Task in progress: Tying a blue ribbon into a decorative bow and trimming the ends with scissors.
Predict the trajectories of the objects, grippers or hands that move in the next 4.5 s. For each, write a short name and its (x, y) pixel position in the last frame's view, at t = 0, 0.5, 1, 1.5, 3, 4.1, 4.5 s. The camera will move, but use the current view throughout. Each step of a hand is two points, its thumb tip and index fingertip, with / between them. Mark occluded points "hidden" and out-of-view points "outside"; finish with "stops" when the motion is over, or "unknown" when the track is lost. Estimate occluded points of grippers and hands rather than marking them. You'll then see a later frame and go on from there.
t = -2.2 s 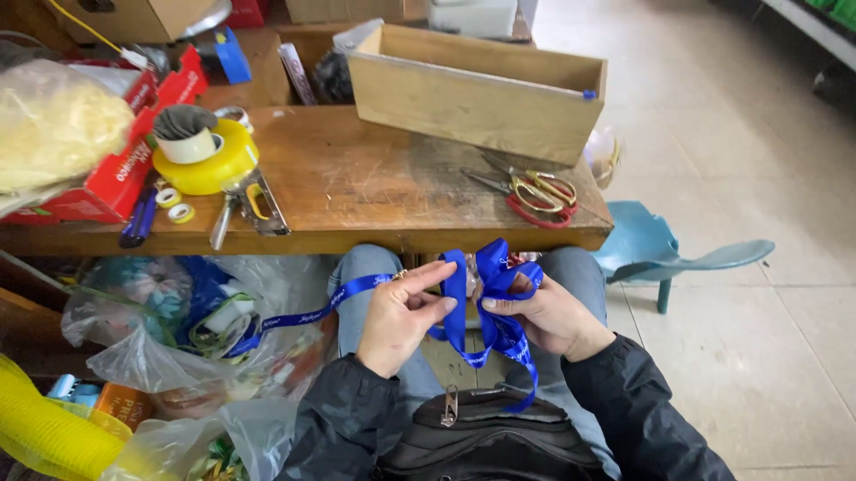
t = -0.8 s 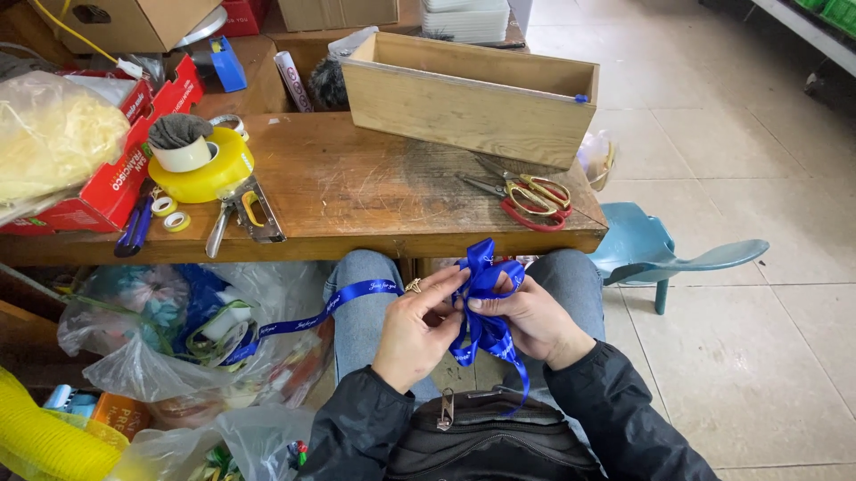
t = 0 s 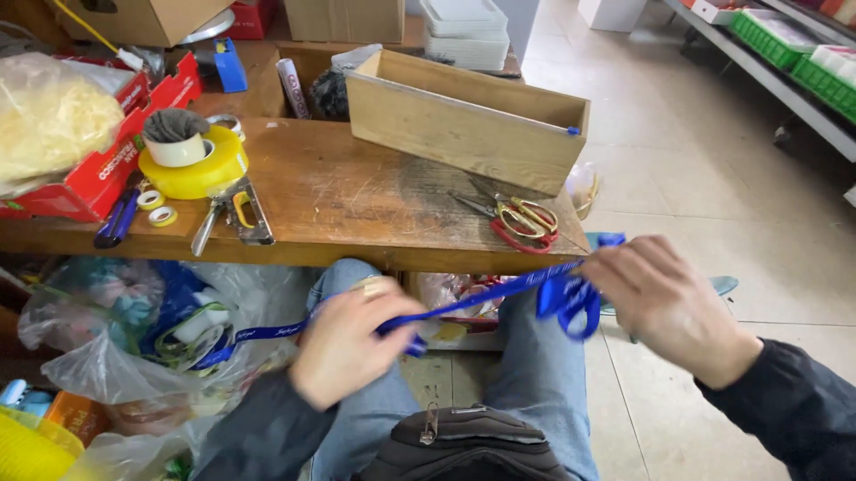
blue ribbon bow: (575, 285) (540, 289) (552, 281) (495, 306) (463, 315) (525, 294) (638, 257)
left hand: (419, 329)/(423, 317) (481, 356)/(484, 306) (421, 298)/(428, 280) (418, 300)/(409, 295) (445, 335)/(448, 291) (416, 343)/(417, 291) (329, 315)/(340, 314)
right hand: (588, 287)/(582, 270) (570, 276)/(556, 259) (562, 261)/(537, 253) (479, 304)/(475, 291) (450, 323)/(445, 301) (507, 297)/(506, 280) (635, 243)/(636, 226)

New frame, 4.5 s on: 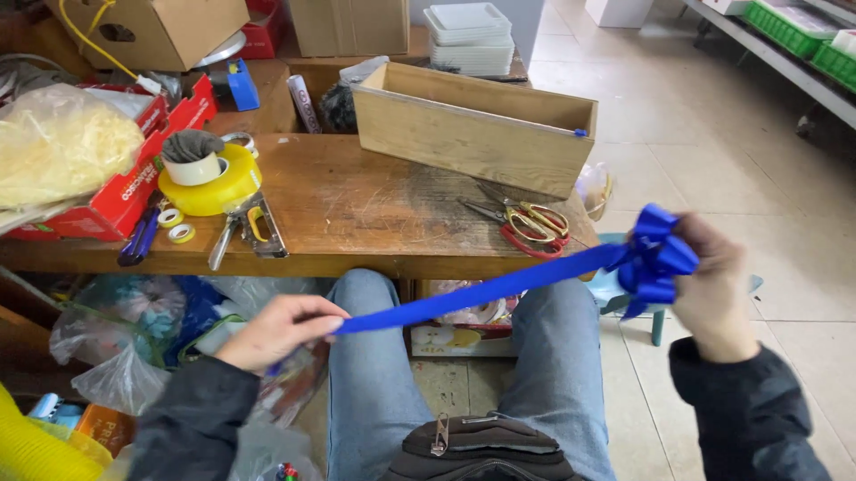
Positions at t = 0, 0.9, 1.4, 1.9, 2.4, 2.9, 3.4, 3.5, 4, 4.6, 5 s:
blue ribbon bow: (647, 259) (734, 267) (669, 308) (527, 327) (507, 334) (474, 330) (464, 326) (464, 325) (463, 326) (465, 328) (475, 318)
left hand: (340, 325)/(351, 323) (466, 328)/(480, 335) (418, 307)/(425, 309) (406, 306)/(413, 293) (421, 295)/(433, 283) (429, 326)/(428, 292) (434, 334)/(434, 305) (434, 334)/(434, 303) (443, 337)/(442, 302) (443, 345)/(445, 305) (391, 316)/(388, 305)
right hand: (644, 245)/(644, 228) (694, 254)/(725, 227) (645, 289)/(650, 267) (519, 324)/(514, 315) (479, 339)/(470, 317) (455, 338)/(450, 320) (452, 337)/(447, 318) (452, 338)/(448, 319) (449, 337)/(444, 319) (448, 338)/(444, 317) (495, 299)/(472, 292)

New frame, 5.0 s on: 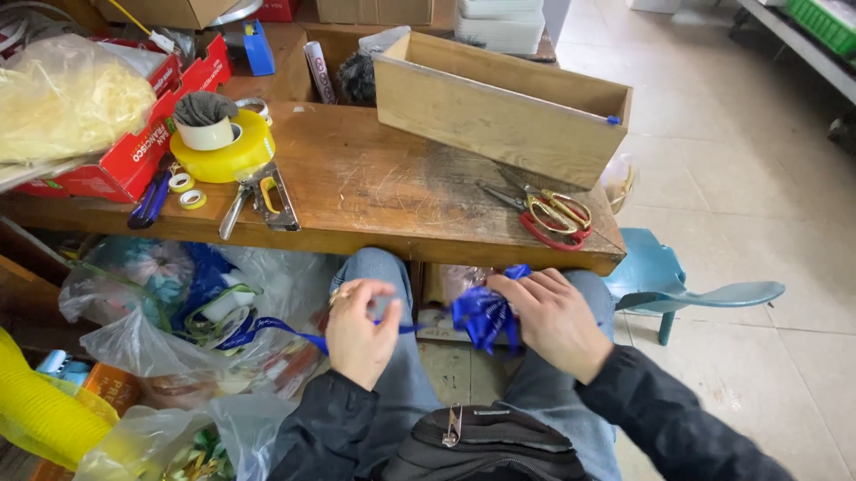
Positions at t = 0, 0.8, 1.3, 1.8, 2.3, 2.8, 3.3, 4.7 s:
blue ribbon bow: (488, 311) (538, 280) (731, 171) (504, 284) (485, 280) (487, 285) (479, 294) (410, 312)
left hand: (400, 302)/(399, 290) (461, 302)/(464, 263) (393, 244)/(398, 218) (462, 285)/(458, 284) (488, 307)/(468, 291) (478, 304)/(473, 294) (481, 310)/(474, 301) (413, 320)/(415, 317)
right hand: (512, 293)/(488, 285) (572, 257)/(541, 254) (767, 151)/(748, 142) (506, 293)/(507, 267) (479, 296)/(495, 268) (479, 298)/(501, 271) (479, 300)/(504, 269) (542, 289)/(550, 288)

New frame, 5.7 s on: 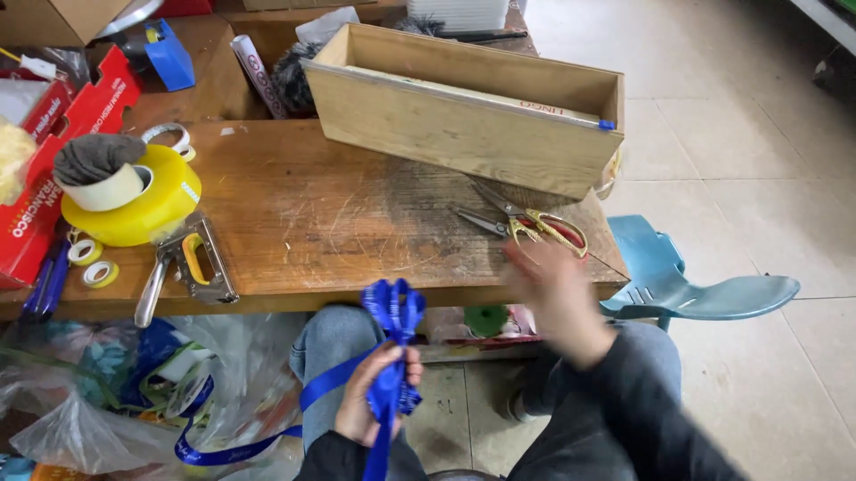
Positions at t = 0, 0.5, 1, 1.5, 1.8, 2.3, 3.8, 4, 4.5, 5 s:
blue ribbon bow: (393, 345) (366, 354) (362, 354) (363, 353) (364, 359) (365, 361) (340, 405) (349, 402) (346, 420) (368, 411)
red-handled scissors: (506, 232) (506, 232) (510, 260) (529, 436) (485, 417) (515, 294) (505, 250) stops
gold-handled scissors: (535, 223) (527, 198) (528, 205) stops
gold twist tie: hidden hidden hidden hidden hidden hidden (371, 405) (359, 407) (329, 418) (359, 426)
left hand: (399, 351)/(410, 349) (366, 358)/(377, 355) (363, 356)/(375, 353) (366, 357)/(375, 353) (368, 364)/(376, 361) (368, 366)/(376, 363) (341, 425)/(339, 421) (351, 423)/(349, 421) (355, 428)/(356, 418) (365, 430)/(363, 431)
right hand: (507, 271)/(503, 246) (560, 208)/(557, 192) (534, 290)/(529, 271) (531, 403)/(499, 460) (496, 375)/(462, 445) (510, 306)/(525, 316) (387, 404)/(371, 408) (388, 411)/(372, 409) (385, 418)/(366, 422) (363, 439)/(341, 419)

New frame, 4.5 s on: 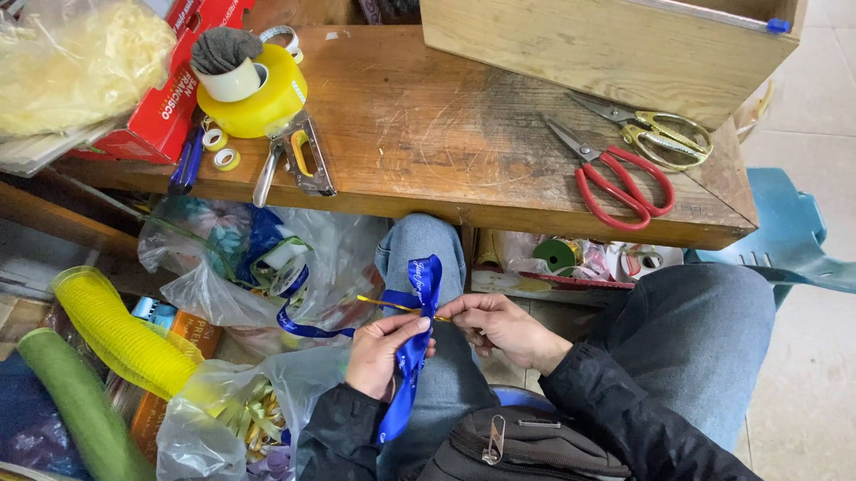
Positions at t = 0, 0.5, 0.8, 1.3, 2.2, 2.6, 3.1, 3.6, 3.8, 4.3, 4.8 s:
blue ribbon bow: (420, 314) (441, 308) (436, 303) (436, 301) (437, 317) (443, 327) (445, 360) (460, 363) (476, 345) (485, 340) (505, 321)
gold twist tie: (405, 309) (434, 315) (434, 312) (441, 297) (459, 312) (460, 326) (472, 340) (478, 325) (495, 318) (496, 304) (487, 281)
left hand: (427, 322)/(429, 315) (436, 327)/(433, 328) (438, 318)/(430, 316) (436, 313)/(439, 300) (449, 328)/(454, 309) (458, 336)/(462, 320) (471, 366)/(477, 351) (486, 356)/(480, 341) (494, 343)/(491, 328) (486, 319)/(475, 317) (480, 328)/(478, 342)
right hand: (456, 319)/(438, 319) (437, 326)/(419, 305) (437, 317)/(431, 318) (442, 304)/(439, 307) (473, 327)/(467, 300) (468, 339)/(462, 329) (473, 359)/(469, 360) (472, 324)/(468, 323) (480, 305)/(478, 306) (488, 298)/(491, 298) (502, 290)/(506, 285)

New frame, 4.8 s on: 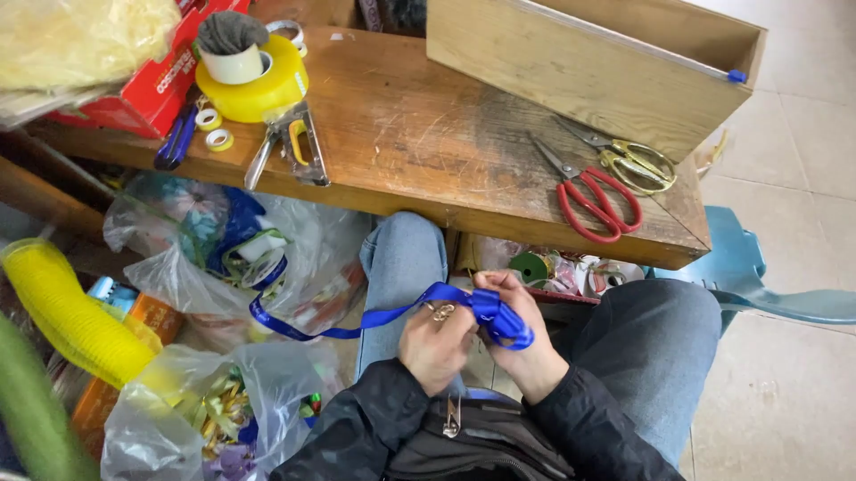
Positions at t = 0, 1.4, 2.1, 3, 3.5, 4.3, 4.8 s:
blue ribbon bow: (490, 314) (448, 306) (471, 291) (463, 292) (471, 311) (468, 309) (483, 312)
gold twist tie: (473, 278) (485, 312) (510, 277) (491, 307) (483, 320) (489, 307) (499, 316)
left hand: (467, 317)/(464, 330) (451, 301)/(430, 293) (444, 309)/(436, 315) (477, 311)/(471, 312) (491, 326)/(478, 314) (472, 309)/(470, 312) (470, 327)/(464, 321)
right hand: (487, 287)/(491, 282) (468, 337)/(462, 301) (493, 286)/(488, 280) (499, 306)/(483, 281) (488, 273)/(496, 294) (477, 312)/(479, 284) (494, 299)/(496, 297)

